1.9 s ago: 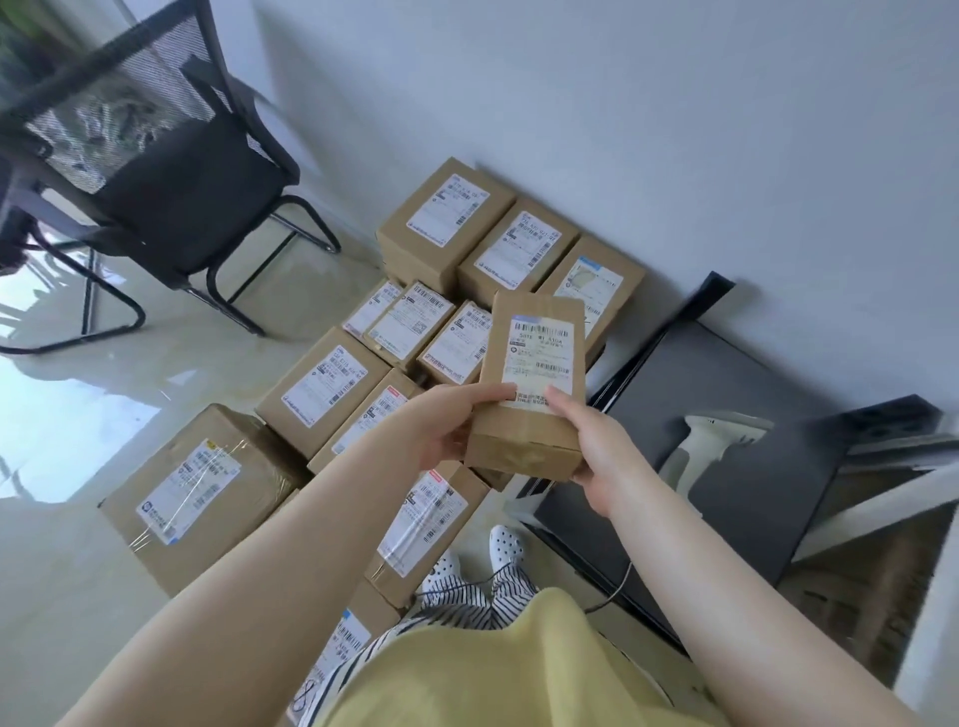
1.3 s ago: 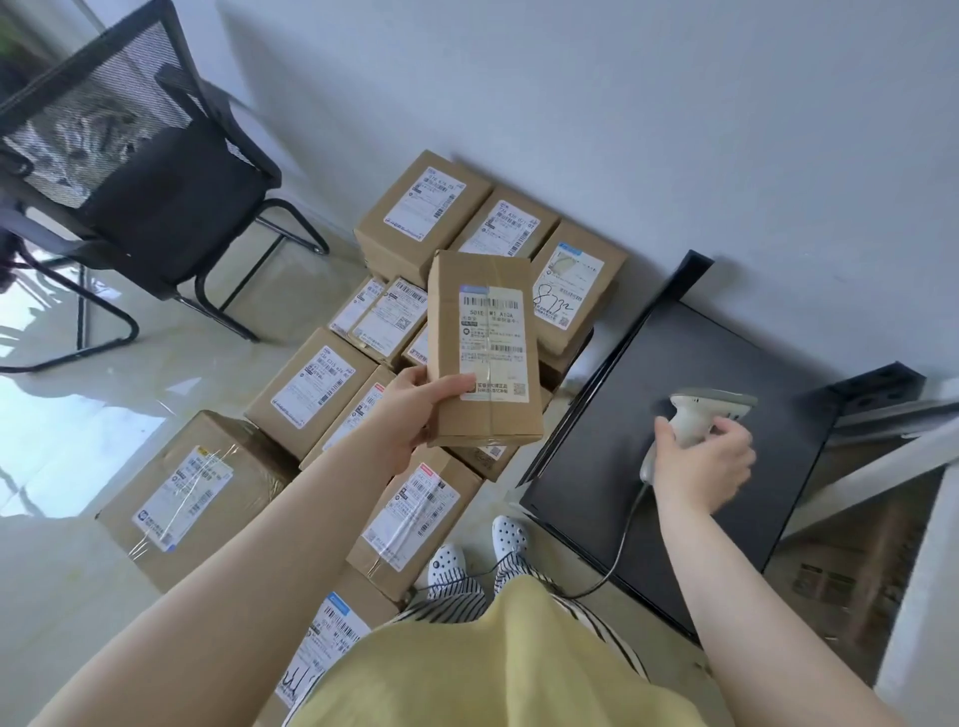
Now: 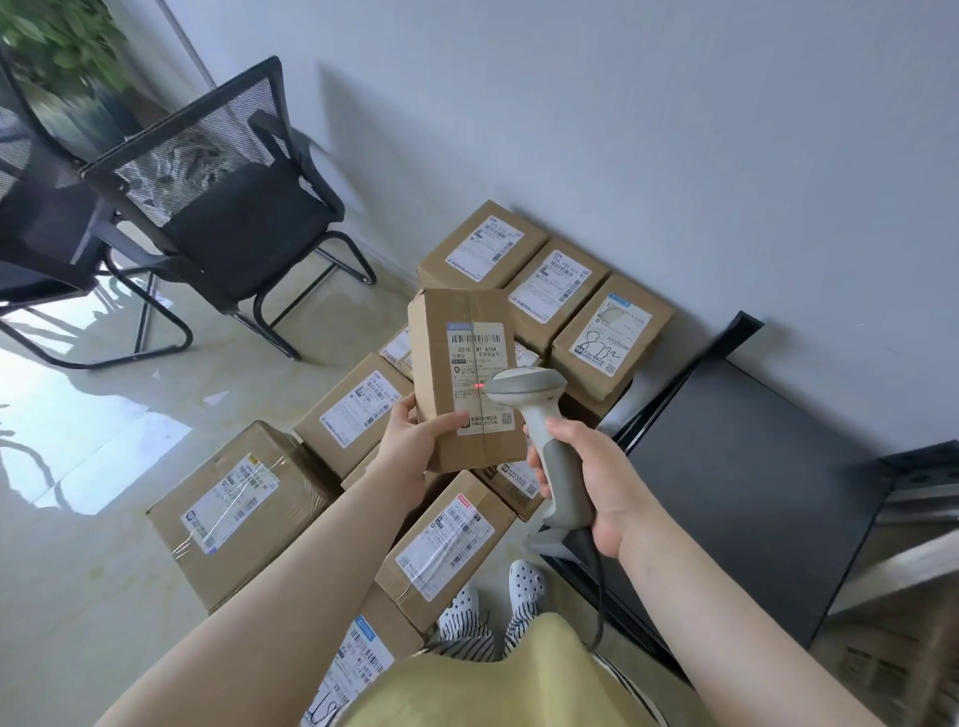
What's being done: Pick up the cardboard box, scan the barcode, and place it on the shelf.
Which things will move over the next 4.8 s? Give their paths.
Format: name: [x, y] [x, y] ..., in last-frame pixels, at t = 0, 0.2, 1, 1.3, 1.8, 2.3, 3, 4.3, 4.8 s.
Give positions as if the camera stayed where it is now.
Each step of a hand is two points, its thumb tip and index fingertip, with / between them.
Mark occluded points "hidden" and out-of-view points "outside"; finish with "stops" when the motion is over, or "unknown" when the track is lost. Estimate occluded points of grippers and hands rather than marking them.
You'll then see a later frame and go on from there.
narrow taped cardboard box with blue-marked label: [468, 378] [472, 381] [488, 398] [494, 397] [538, 394] [582, 399] [546, 471] outside hidden
gray handheld barcode scanner: [545, 427] [545, 427] [550, 408] [562, 409] [757, 465] [744, 480] stops
left hand: [468, 416]/[427, 395] [473, 419]/[432, 398] [489, 439]/[450, 409] [493, 437]/[454, 407] [534, 432]/[494, 404] [567, 438]/[532, 410] [522, 520]/[505, 459] outside unknown
right hand: [540, 424]/[525, 436] [541, 423]/[524, 438] [548, 401]/[526, 415] [555, 401]/[539, 419] [734, 452]/[752, 476] [728, 483]/[755, 498] [620, 513]/[621, 485] outside outside

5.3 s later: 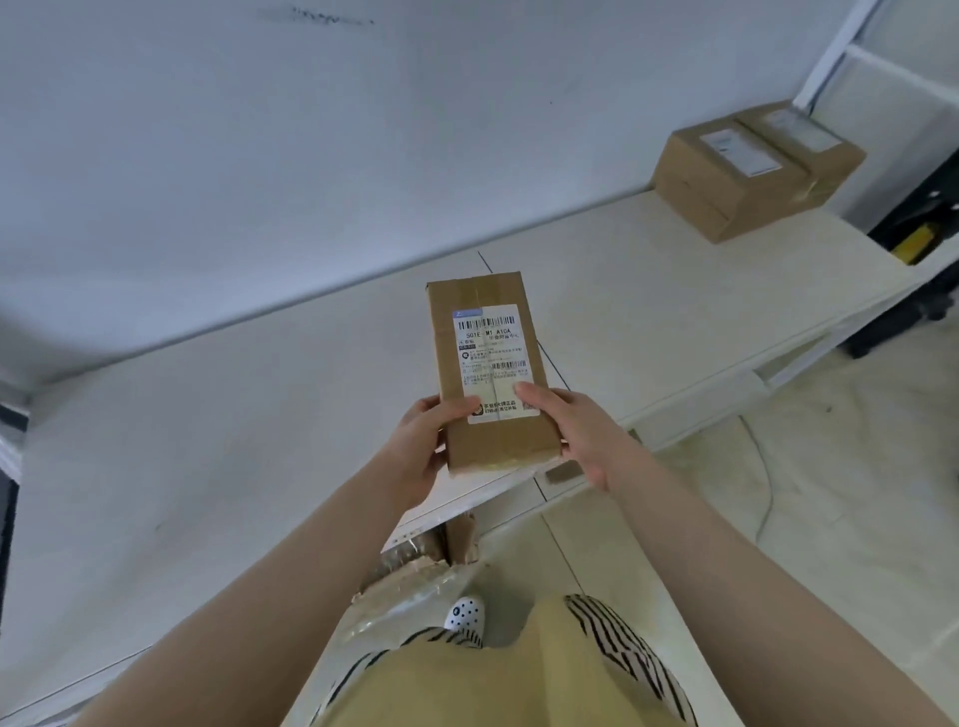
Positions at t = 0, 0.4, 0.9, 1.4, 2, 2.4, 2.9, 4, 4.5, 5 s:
narrow taped cardboard box with blue-marked label: [491, 370] [596, 304] [711, 261] [728, 234] [709, 193] [704, 187] [705, 187] hidden hidden hidden
left hand: [482, 404]/[467, 397] [579, 334]/[560, 338] [696, 289]/[670, 301] [713, 268]/[703, 283] [681, 233]/[655, 245] [684, 227]/[655, 238] [684, 242]/[662, 256] outside outside outside
right hand: [514, 384]/[509, 400] [613, 313]/[602, 335] [720, 266]/[709, 289] [729, 238]/[724, 265] [723, 222]/[724, 229] [717, 212]/[709, 227] [717, 232]/[717, 250] [331, 639]/[331, 642] outside outside

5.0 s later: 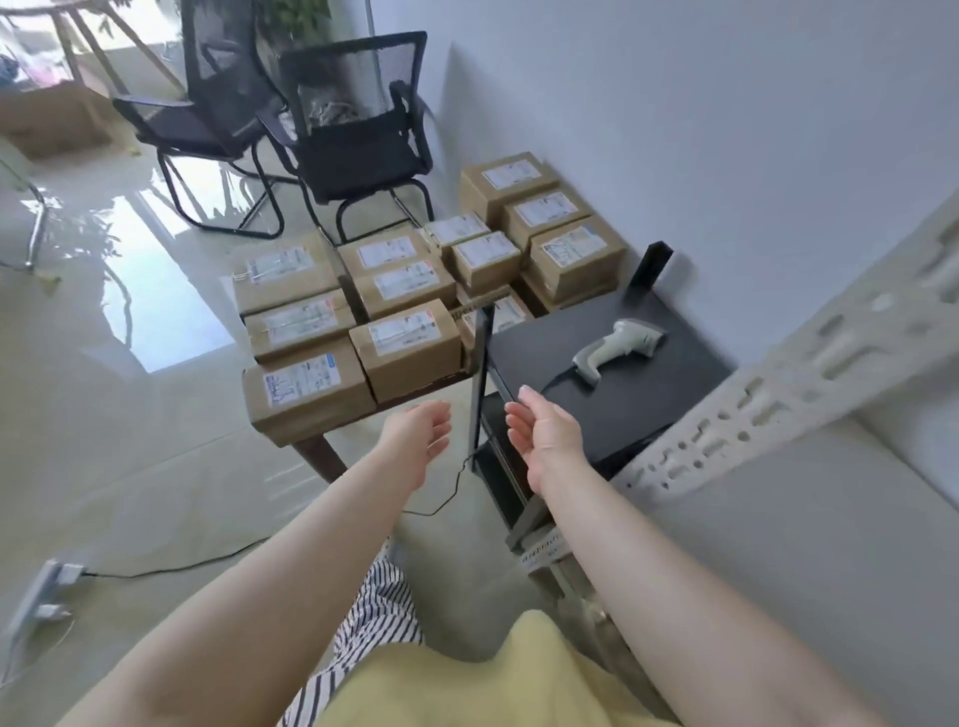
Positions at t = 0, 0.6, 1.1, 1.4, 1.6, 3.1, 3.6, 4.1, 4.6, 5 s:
gray handheld barcode scanner: [619, 345] [619, 345] [619, 345] [619, 345] [619, 345] [619, 345] [622, 343] [586, 265] [492, 215] [485, 212]
small cardboard box with handwritten 8732 on label: [577, 256] [577, 256] [577, 256] [574, 255] [577, 251] [501, 243] [483, 242] [488, 219] [478, 209] [473, 215]
left hand: [448, 404]/[447, 408] [457, 236]/[456, 243] [531, 232]/[519, 244] [549, 244]/[535, 256] [558, 247]/[549, 257] [474, 238]/[475, 249] [462, 232]/[456, 255] [469, 216]/[456, 226] [455, 212]/[442, 211] [447, 218]/[434, 216]
right hand: [521, 389]/[515, 399] [537, 257]/[533, 272] [562, 245]/[571, 277] [569, 257]/[567, 266] [569, 258]/[568, 264] [500, 243]/[503, 249] [590, 329]/[632, 350] [575, 247]/[577, 260] [483, 195]/[477, 214] [475, 191]/[467, 212]

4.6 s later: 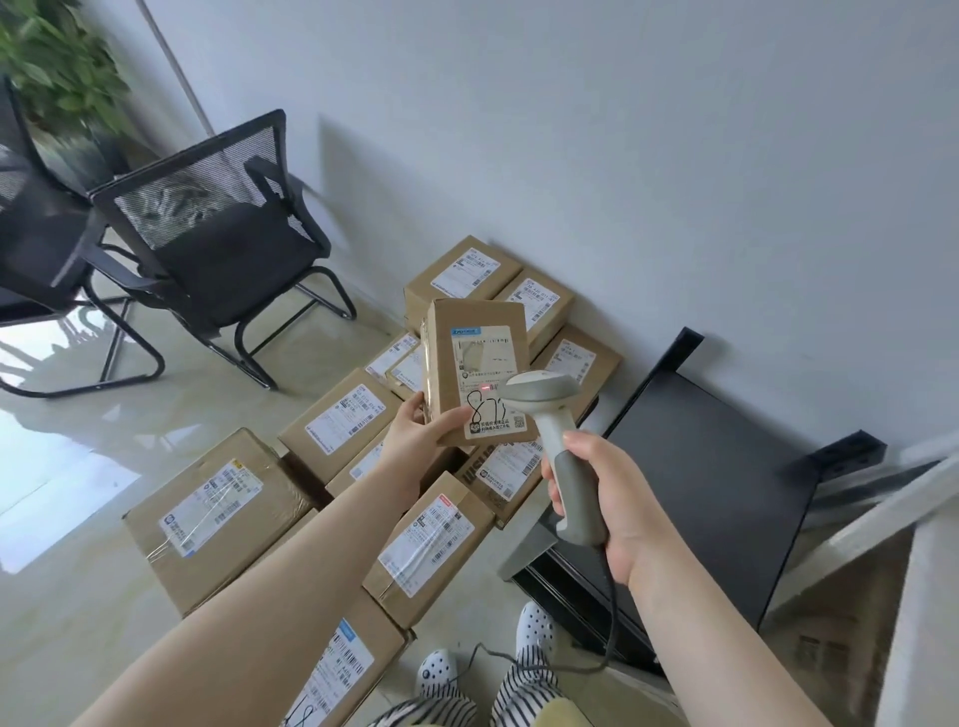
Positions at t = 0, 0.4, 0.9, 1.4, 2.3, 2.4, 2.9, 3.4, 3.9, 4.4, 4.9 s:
gray handheld barcode scanner: [559, 442] [551, 443] [548, 432] [572, 435] [701, 483] [699, 479] stops
small cardboard box with handwritten 8732 on label: [478, 370] [475, 380] [490, 398] [507, 389] [589, 386] [594, 390] [611, 387] [578, 504] outside outside outside
left hand: [469, 408]/[432, 389] [461, 420]/[425, 400] [486, 440]/[447, 414] [506, 433]/[465, 408] [592, 418]/[546, 402] [598, 419]/[551, 405] [619, 430]/[565, 405] [558, 626]/[518, 525] outside outside unknown
right hand: [553, 436]/[547, 458] [541, 437]/[529, 457] [548, 429]/[520, 441] [568, 426]/[546, 439] [683, 474]/[712, 494] [680, 474]/[710, 494] [701, 470]/[720, 488] [607, 618]/[602, 542] outside outside unknown

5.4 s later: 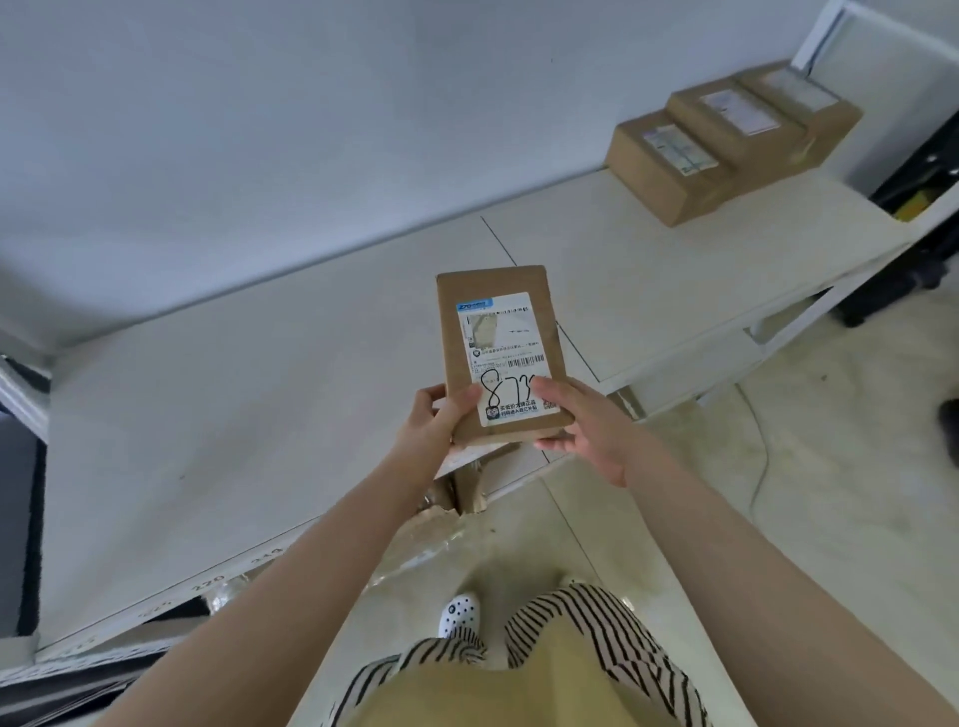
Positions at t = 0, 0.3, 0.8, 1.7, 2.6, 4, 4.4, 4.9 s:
small cardboard box with handwritten 8732 on label: [502, 354] [588, 297] [677, 259] [645, 177] [634, 157] hidden hidden hidden
left hand: [484, 385]/[464, 389] [583, 318]/[546, 336] [672, 278]/[648, 303] [631, 206]/[611, 213] [626, 179]/[591, 202] outside outside outside
right hand: [529, 382]/[525, 384] [617, 319]/[604, 329] [708, 264]/[691, 282] [660, 187]/[657, 206] [648, 169]/[645, 194] [362, 634]/[362, 639] outside outside

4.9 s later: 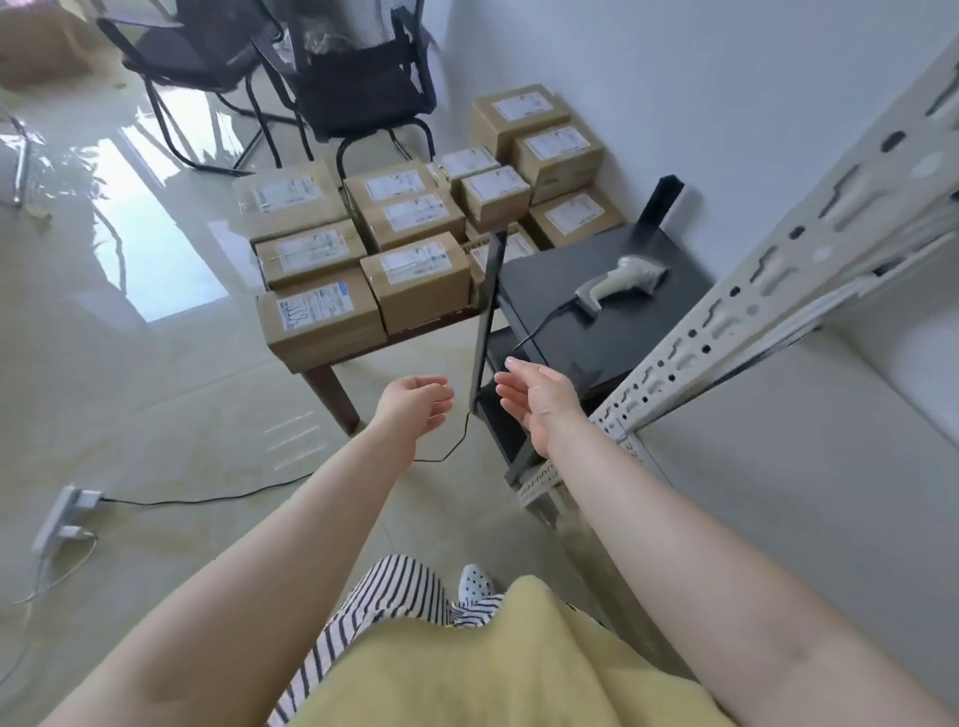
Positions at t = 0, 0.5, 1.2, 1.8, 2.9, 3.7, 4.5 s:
taped cardboard box with red-marked label: [418, 279] [418, 279] [422, 280] [434, 289] [443, 148] [501, 127] [516, 156]
left hand: [445, 394]/[445, 387] [391, 244]/[389, 248] [402, 256]/[391, 248] [407, 272]/[405, 255] [412, 120]/[401, 129] [474, 103]/[469, 103] [510, 133]/[492, 138]
right hand: [508, 364]/[507, 369] [441, 247]/[442, 261] [417, 273]/[427, 299] [422, 271]/[426, 289] [427, 146]/[447, 150] [490, 119]/[509, 129] [601, 275]/[632, 295]

